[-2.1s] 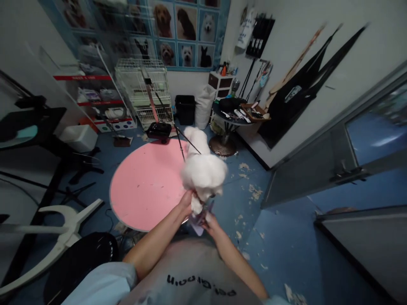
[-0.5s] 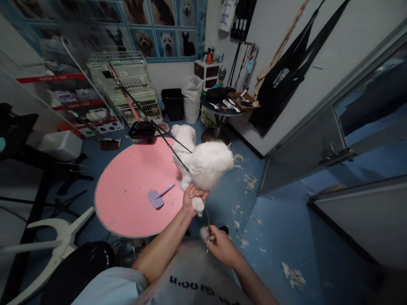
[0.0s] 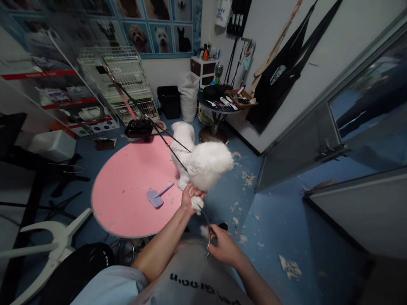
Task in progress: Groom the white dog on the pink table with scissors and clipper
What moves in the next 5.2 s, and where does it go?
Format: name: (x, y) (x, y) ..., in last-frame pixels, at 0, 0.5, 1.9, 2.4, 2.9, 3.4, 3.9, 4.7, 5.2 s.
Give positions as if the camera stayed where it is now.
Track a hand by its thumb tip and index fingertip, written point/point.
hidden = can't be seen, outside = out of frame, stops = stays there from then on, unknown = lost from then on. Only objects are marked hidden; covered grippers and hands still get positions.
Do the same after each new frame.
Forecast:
curved metal grooming scissors: (209, 230) (212, 227) (212, 220) (211, 220) (211, 223) (209, 226) (207, 228) (210, 228) (211, 226)
right hand: (212, 243)/(207, 238) (216, 241)/(210, 237) (218, 235)/(213, 221) (215, 233)/(209, 220) (214, 234)/(208, 220) (212, 239)/(205, 227) (209, 242)/(202, 235) (213, 243)/(206, 235) (216, 241)/(209, 227)

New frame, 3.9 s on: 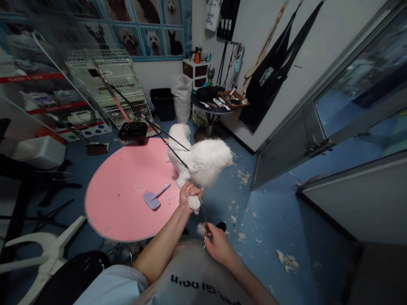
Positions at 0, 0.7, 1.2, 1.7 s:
curved metal grooming scissors: (205, 225) (209, 225) (209, 223) (219, 222)
left hand: (190, 182)/(186, 194) (191, 183)/(187, 193) (193, 182)/(188, 194) (186, 190)/(185, 190)
right hand: (208, 239)/(201, 232) (212, 239)/(205, 232) (215, 237)/(208, 224) (217, 232)/(214, 227)

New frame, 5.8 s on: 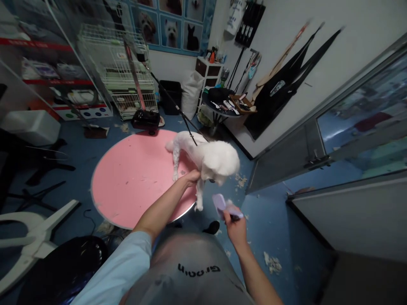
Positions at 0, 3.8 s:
right hand: (223, 210)/(223, 213) (245, 257)/(230, 234)

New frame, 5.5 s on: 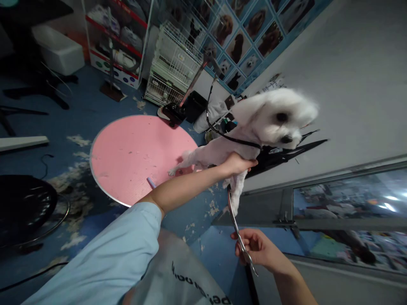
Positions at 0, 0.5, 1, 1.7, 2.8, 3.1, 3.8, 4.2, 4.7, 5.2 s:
curved metal grooming scissors: (239, 236) (235, 243) (211, 253) (230, 240) (228, 196) (236, 206) (229, 223) (230, 234) (217, 228) (211, 222)
right hand: (243, 255)/(231, 239) (240, 268)/(228, 247) (219, 294)/(206, 261) (250, 264)/(222, 246) (220, 208)/(207, 192) (227, 202)/(214, 206) (240, 244)/(217, 225) (242, 265)/(221, 239) (215, 249)/(216, 235) (210, 236)/(209, 230)

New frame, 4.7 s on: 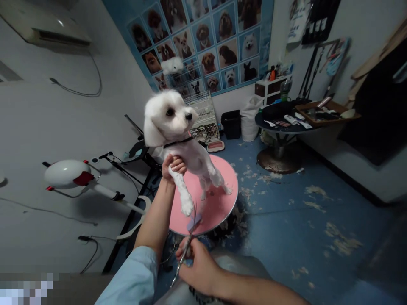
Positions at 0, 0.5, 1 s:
curved metal grooming scissors: (187, 245) (194, 240) (187, 242)
right hand: (178, 269)/(180, 252) (194, 259)/(187, 248) (178, 271)/(180, 249)

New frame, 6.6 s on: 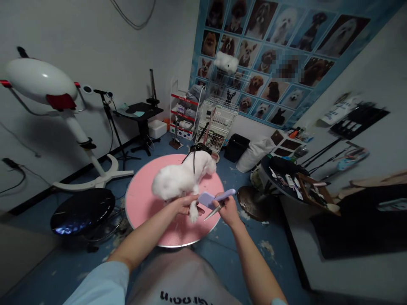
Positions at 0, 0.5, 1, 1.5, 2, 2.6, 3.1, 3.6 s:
purple slicker brush: (213, 198) (219, 209) (188, 218) stops
curved metal grooming scissors: (214, 211) (207, 214) (202, 216) (190, 218) (190, 220) (191, 221) (192, 222) (194, 217)
white dog: hidden (188, 171) (195, 166) (192, 167) stops
right hand: (214, 201)/(214, 200) (219, 205)/(220, 208) (196, 212)/(195, 223) (184, 226)/(187, 219) (186, 230)/(186, 221) (187, 231)/(187, 221) (189, 232)/(188, 224) (191, 228)/(192, 222)

